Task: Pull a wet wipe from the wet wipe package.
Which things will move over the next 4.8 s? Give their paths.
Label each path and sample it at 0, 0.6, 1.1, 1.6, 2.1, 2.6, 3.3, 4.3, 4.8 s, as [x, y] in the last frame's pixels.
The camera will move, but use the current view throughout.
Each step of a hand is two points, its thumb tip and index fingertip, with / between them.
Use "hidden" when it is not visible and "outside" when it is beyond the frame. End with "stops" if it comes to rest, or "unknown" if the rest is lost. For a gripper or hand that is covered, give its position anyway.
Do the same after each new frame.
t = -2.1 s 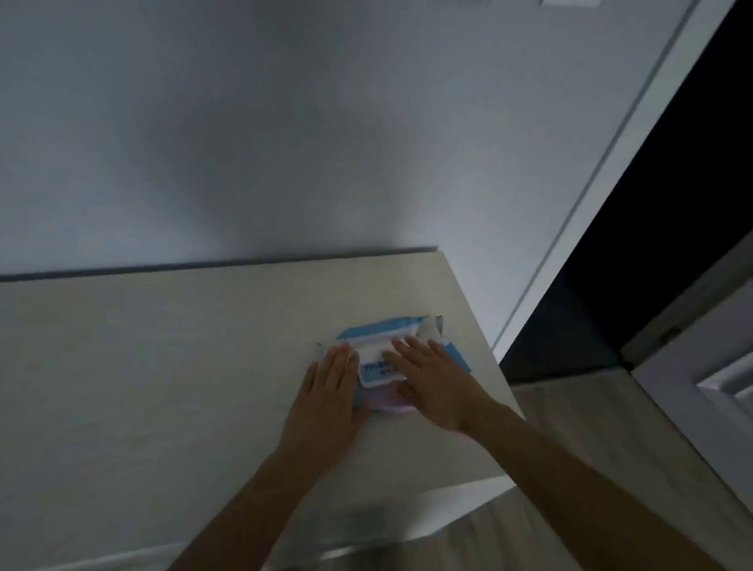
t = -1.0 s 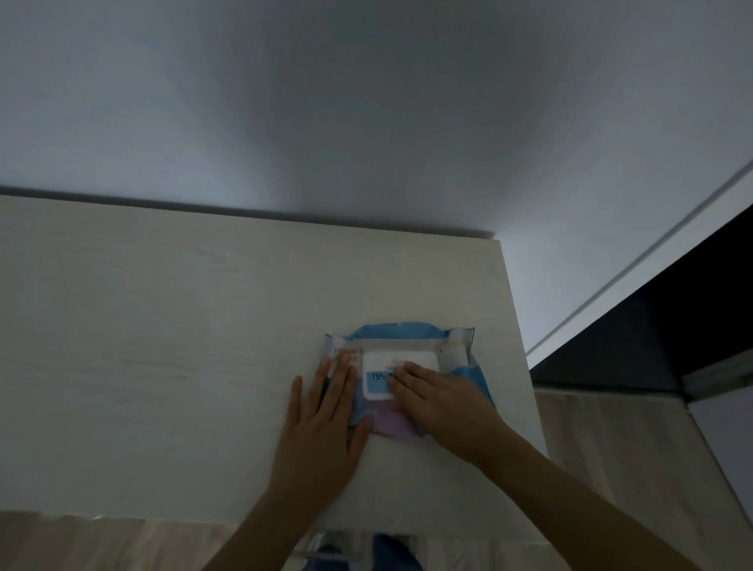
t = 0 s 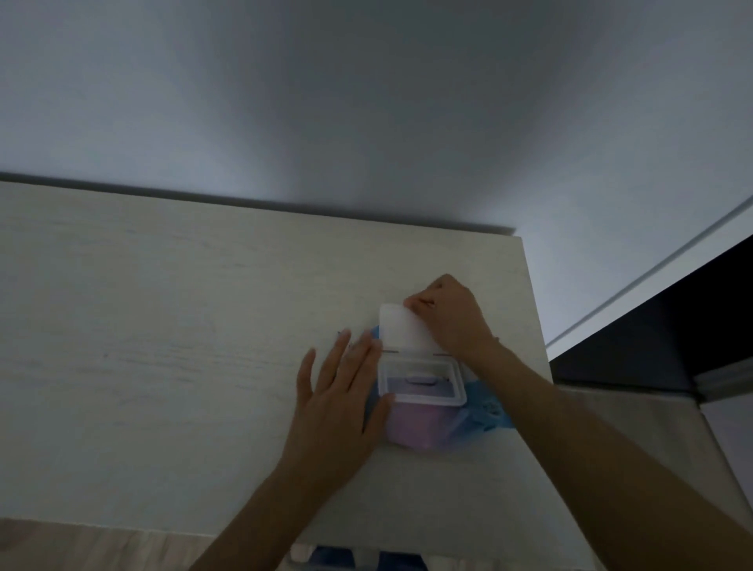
blue and pink wet wipe package: [424, 384] [422, 386] [420, 391] [419, 389] [418, 388] [418, 389] [417, 388] [417, 400] [415, 398]
left hand: [388, 381]/[371, 337] [404, 389]/[372, 349] [398, 404]/[391, 354] [394, 392]/[386, 362] [395, 400]/[385, 361] [396, 391]/[384, 358] [394, 398]/[384, 358] [392, 397]/[386, 370] [393, 400]/[384, 367]
right hand: [409, 294]/[408, 299] [414, 413]/[429, 380] [372, 458]/[383, 376] [418, 387]/[430, 386] [415, 395]/[423, 393] [409, 419]/[411, 400] [413, 388]/[430, 398] [415, 380]/[421, 396] unknown

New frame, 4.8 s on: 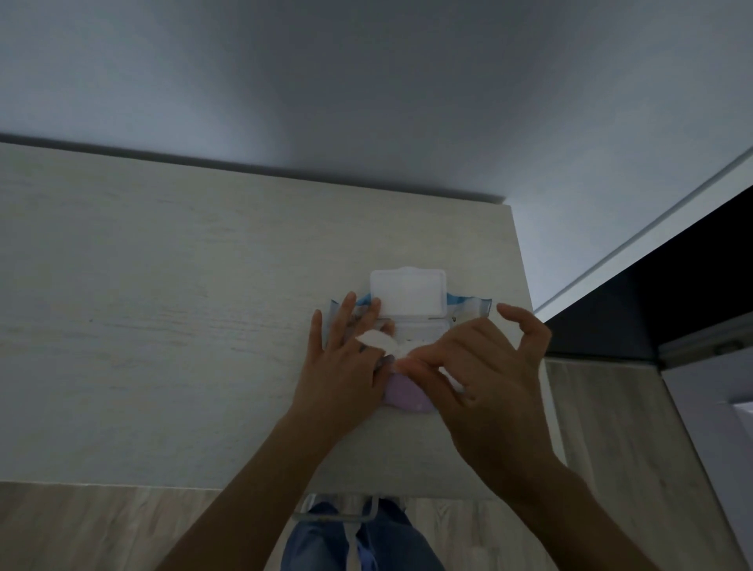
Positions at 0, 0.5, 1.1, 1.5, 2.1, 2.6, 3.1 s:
blue and pink wet wipe package: [411, 358] [408, 363] [423, 355] [420, 351] [424, 341] stops
white wet wipe: [412, 346] [424, 351] [496, 289] [543, 259] [451, 332] [463, 395] outside
left hand: [389, 360]/[380, 330] [393, 367]/[378, 322] [415, 343]/[375, 255] [411, 388]/[404, 365] [426, 372]/[383, 287] [444, 410]/[417, 388] outside/[377, 562]

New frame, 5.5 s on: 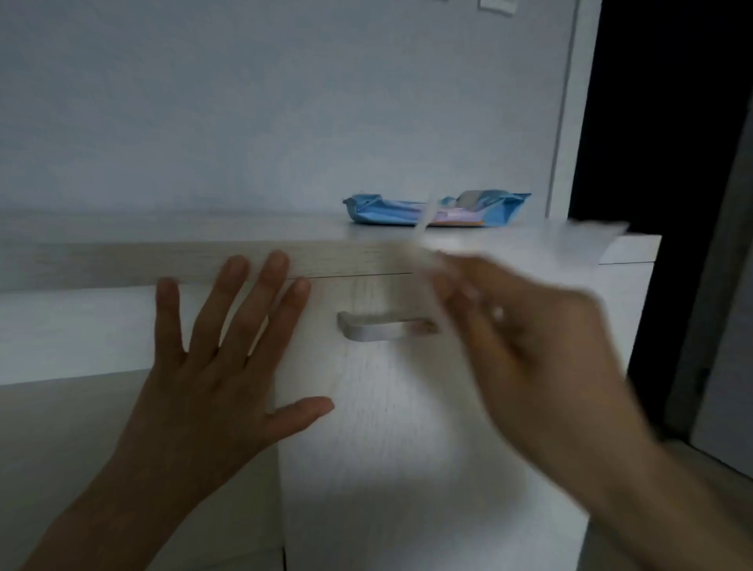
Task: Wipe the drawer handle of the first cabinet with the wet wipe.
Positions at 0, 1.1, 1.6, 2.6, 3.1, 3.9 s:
white wet wipe: hidden [428, 347] [409, 357] [397, 363] [392, 371] [400, 372]

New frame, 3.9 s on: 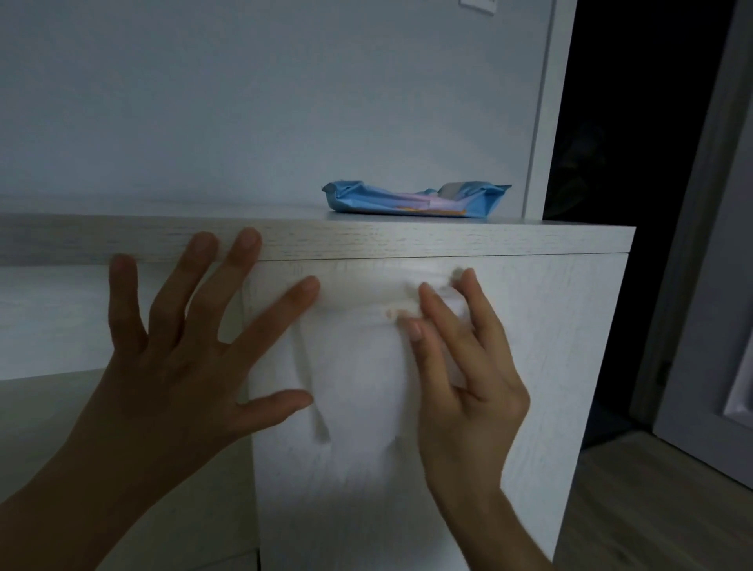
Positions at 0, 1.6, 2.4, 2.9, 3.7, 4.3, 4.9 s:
white wet wipe: [382, 359] [403, 343] [363, 344] [347, 350] [371, 352] [382, 353] [362, 348]
left hand: [309, 370]/[297, 265] [316, 368]/[294, 250] [310, 370]/[267, 246] [293, 379]/[254, 235] [308, 375]/[305, 270] [307, 373]/[306, 266] [313, 369]/[303, 269]
right hand: [410, 327]/[436, 282] [408, 317]/[412, 277] [357, 312]/[360, 289] [331, 310]/[334, 289] [414, 325]/[435, 283] [434, 353]/[479, 293] [366, 315]/[371, 284]

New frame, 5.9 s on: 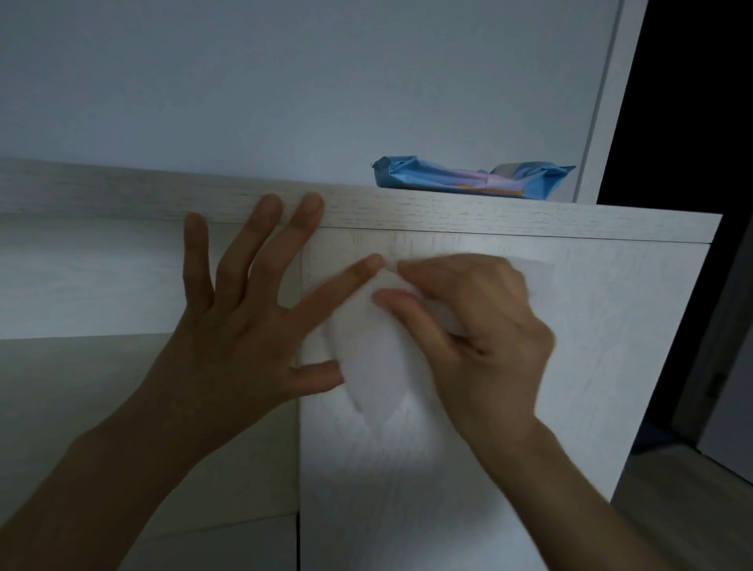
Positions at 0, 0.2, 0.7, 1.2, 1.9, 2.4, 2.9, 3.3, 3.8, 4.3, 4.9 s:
white wet wipe: [406, 332] [414, 327] [428, 323] [407, 325] [410, 326] [418, 330] [412, 327] [423, 330] [427, 327] [410, 345] [444, 333]
left hand: [358, 350]/[363, 235] [356, 349]/[361, 240] [357, 345]/[351, 221] [351, 348]/[362, 227] [360, 320]/[361, 215] [338, 310]/[320, 204] [348, 320]/[311, 202] [347, 319]/[305, 196] [338, 317]/[317, 196] [328, 333]/[319, 206] [348, 314]/[312, 199]
right hand: [391, 281]/[401, 264] [396, 284]/[410, 261] [400, 285]/[409, 258] [390, 277]/[396, 264] [393, 283]/[400, 259] [368, 288]/[367, 265] [402, 287]/[409, 256] [406, 286]/[413, 257] [415, 287]/[424, 248] [392, 267]/[393, 271] [464, 290]/[490, 259]

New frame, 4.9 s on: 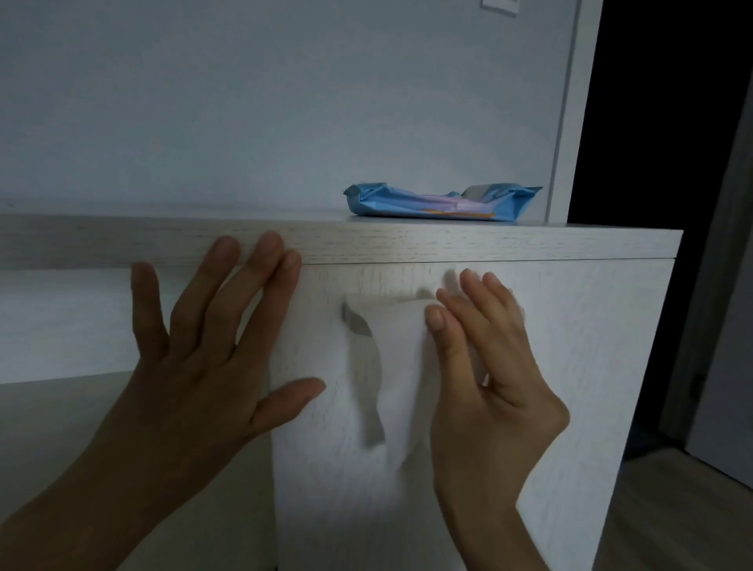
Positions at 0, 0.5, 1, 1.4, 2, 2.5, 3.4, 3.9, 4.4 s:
white wet wipe: [418, 369] [448, 351] [429, 367] [408, 371] [402, 358] [423, 362] [414, 349] [409, 366] [415, 361]
right hand: [436, 322]/[461, 289] [465, 314]/[488, 280] [417, 319]/[446, 265] [423, 300]/[413, 282] [361, 316]/[358, 272] [368, 321]/[379, 278] [339, 312]/[338, 264] [354, 301]/[373, 243] [343, 338]/[356, 258]

